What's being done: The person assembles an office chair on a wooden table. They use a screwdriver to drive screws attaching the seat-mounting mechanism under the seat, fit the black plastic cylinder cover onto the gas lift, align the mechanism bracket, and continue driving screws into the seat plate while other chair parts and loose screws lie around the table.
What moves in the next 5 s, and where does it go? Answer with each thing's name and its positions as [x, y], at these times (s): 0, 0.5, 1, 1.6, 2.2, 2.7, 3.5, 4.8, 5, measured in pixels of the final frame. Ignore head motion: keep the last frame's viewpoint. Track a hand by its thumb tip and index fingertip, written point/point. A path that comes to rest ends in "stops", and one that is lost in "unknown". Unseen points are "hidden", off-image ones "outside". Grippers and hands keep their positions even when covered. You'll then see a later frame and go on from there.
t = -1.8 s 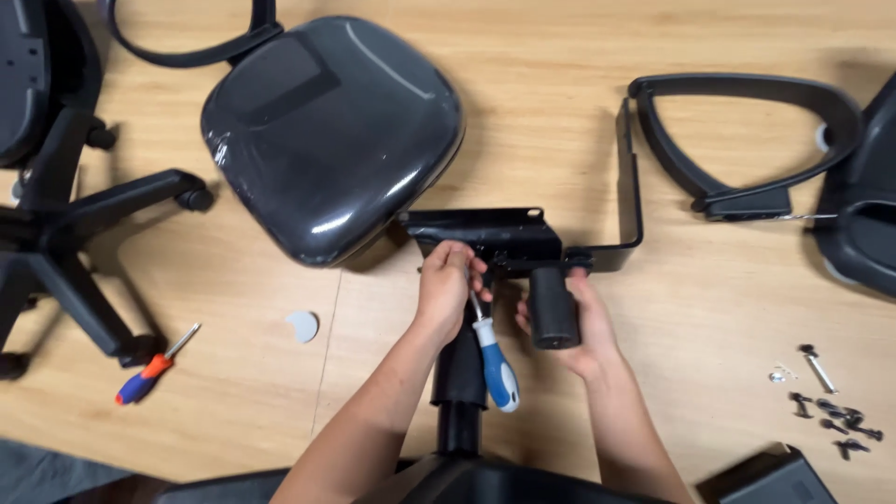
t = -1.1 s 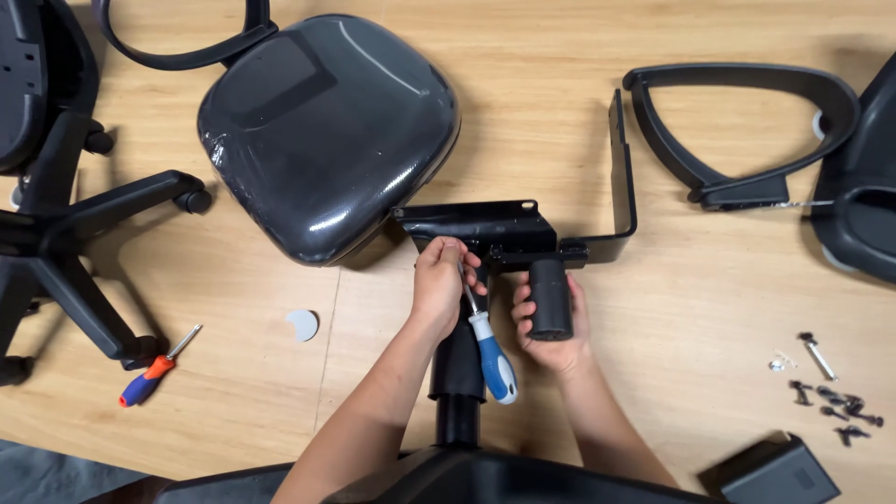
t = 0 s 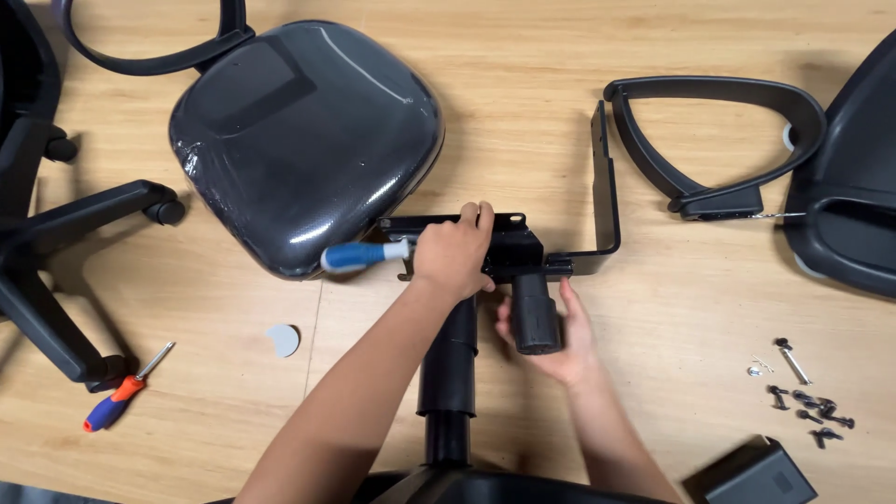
blue and white screwdriver: [381, 252] [380, 252] [382, 250] [395, 265] stops
left hand: [493, 290]/[478, 208] [495, 247]/[474, 220] [493, 227]/[474, 219] stops
right hand: [548, 280]/[516, 292] [514, 286]/[515, 301] [515, 286]/[517, 300] [556, 288]/[516, 290] [557, 288]/[521, 288] [556, 283]/[515, 294] [536, 286]/[514, 294] [555, 300]/[545, 301] [561, 314]/[515, 318]

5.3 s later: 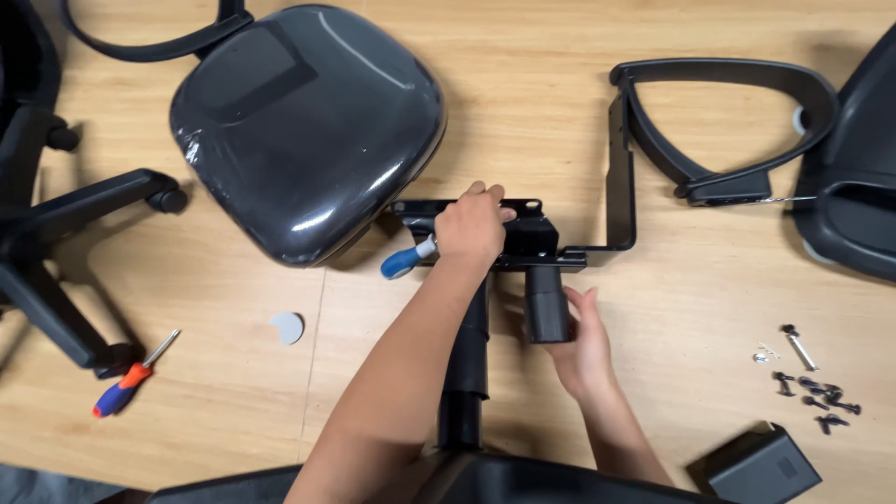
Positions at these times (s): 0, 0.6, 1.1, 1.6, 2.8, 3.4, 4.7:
right hand: [570, 294]/[562, 286] [572, 284]/[550, 289] [572, 273]/[531, 280] [559, 270]/[532, 280] [571, 282]/[549, 292] [563, 277]/[540, 291] [557, 277]/[538, 285]

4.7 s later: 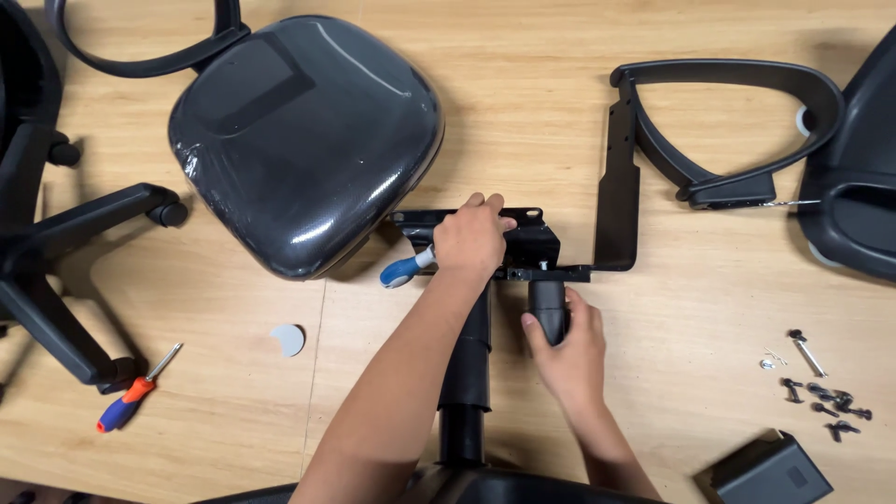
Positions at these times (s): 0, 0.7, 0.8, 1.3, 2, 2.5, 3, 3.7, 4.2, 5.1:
black cylindrical plastic knob: [547, 312] [549, 320] [549, 320] [543, 309] [572, 358] [636, 370] [758, 316] [753, 303] stops
long silver bolt: [543, 266] [543, 266] [543, 266] [543, 266] [543, 266] [543, 266] [543, 266] [554, 291] [546, 291] [546, 291]
right hand: [559, 282]/[541, 290] [553, 284]/[544, 293] [554, 281]/[538, 290] [539, 303]/[559, 295] [560, 336]/[567, 332] [615, 366]/[632, 346] [717, 304]/[786, 315] [554, 322]/[557, 314] [582, 288]/[579, 286] [551, 226]/[540, 231]

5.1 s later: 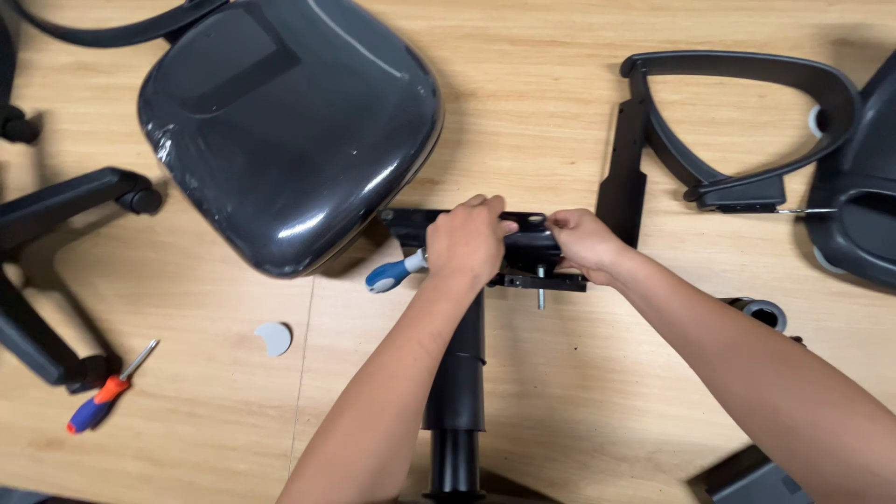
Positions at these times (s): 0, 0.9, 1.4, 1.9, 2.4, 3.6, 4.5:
blue and white screwdriver: [400, 270] [403, 233] [413, 243] [417, 238] [407, 233] [408, 238] [405, 245]
long silver bolt: [540, 287] [540, 287] [540, 287] [540, 287] [540, 287] [661, 277] [810, 372]
black L-shaped metal bracket: [622, 207] [606, 204] [606, 205] [600, 216] [617, 217] [632, 234] [632, 234]
chair base with gas lift and seat mechanism: [455, 385] [454, 400] [457, 410] [460, 405] [462, 384] stops
left hand: [516, 222]/[496, 222] [508, 283]/[527, 225] [546, 311]/[553, 232] [523, 288]/[550, 230] [498, 274]/[525, 220] [505, 288]/[530, 212] [507, 295]/[520, 212]
right hand: [546, 226]/[534, 231] [556, 241]/[535, 225] [559, 239]/[540, 224] [570, 303]/[578, 259] [570, 298]/[575, 265] [668, 253]/[665, 255] [606, 312]/[615, 281]

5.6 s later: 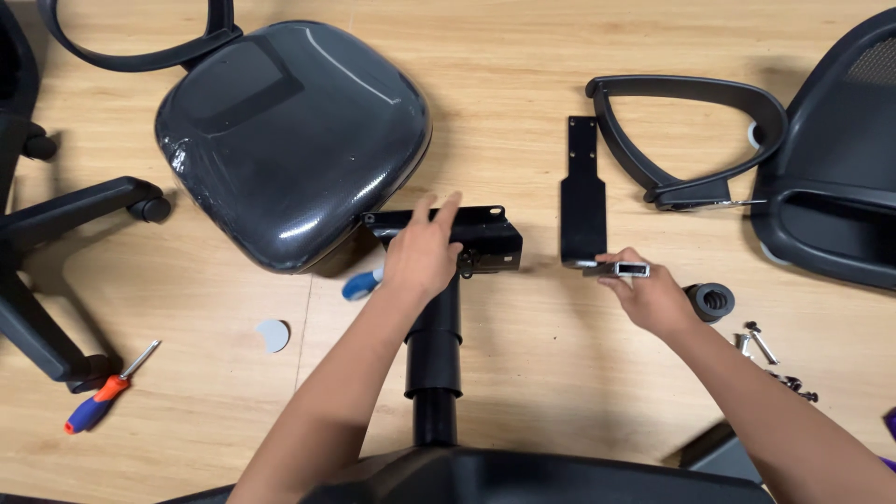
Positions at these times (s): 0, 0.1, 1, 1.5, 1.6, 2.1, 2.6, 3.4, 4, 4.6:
blue and white screwdriver: [365, 283] [351, 302] hidden hidden hidden [446, 368] [446, 368] [446, 368] [446, 368] [347, 361]
black L-shaped metal bracket: [584, 220] [588, 212] [605, 159] stops
chair base with gas lift and seat mechanism: [434, 358] [436, 359] [467, 328] [480, 283] [483, 286] [491, 291] [468, 337] [560, 261] [613, 248] [613, 248]
left hand: [457, 252]/[451, 199] [446, 252]/[429, 210] [488, 288]/[474, 292] [511, 231]/[458, 191] [521, 238]/[461, 186] [530, 325]/[440, 230] [504, 370]/[483, 323] [571, 306]/[517, 208] [468, 273]/[455, 260] [296, 273]/[321, 269]
right hand: [599, 280]/[606, 264] [604, 269]/[614, 253] outside/[633, 434] outside/[653, 419] outside/[643, 405] [622, 451]/[602, 389] [605, 382]/[582, 341] [577, 343]/[601, 291] [512, 352]/[519, 314] [380, 348]/[382, 320]

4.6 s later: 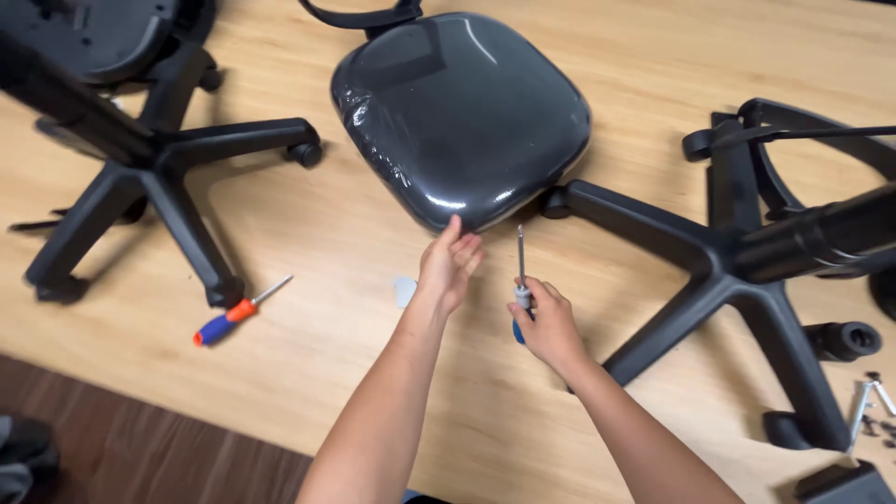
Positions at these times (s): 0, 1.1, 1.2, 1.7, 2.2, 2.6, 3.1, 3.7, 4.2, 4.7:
blue and white screwdriver: [522, 291] [558, 223] [552, 230] [527, 279] [514, 352] [552, 354] [664, 245] [660, 244] [656, 213] [637, 183]
plastic-wrapped black seat with armrest: [461, 120] [481, 172] [473, 177] [422, 138] [486, 159] [536, 155] [534, 144] [576, 148] [555, 144] [519, 191]
left hand: [458, 217]/[462, 225] [370, 207]/[421, 221] [343, 208]/[407, 216] [332, 155]/[369, 155] [474, 124]/[461, 126] [610, 154]/[547, 155] [586, 164]/[558, 165] [470, 148]/[460, 113] [455, 116]/[421, 97] [417, 159]/[365, 131]
right hand: [509, 304]/[517, 280] [547, 197]/[600, 199] [543, 202]/[595, 205] [536, 234]/[534, 254] [524, 295]/[499, 298] [576, 296]/[558, 300] [619, 244]/[665, 206] [633, 252]/[661, 230] [637, 228]/[666, 197] [629, 217]/[666, 183]

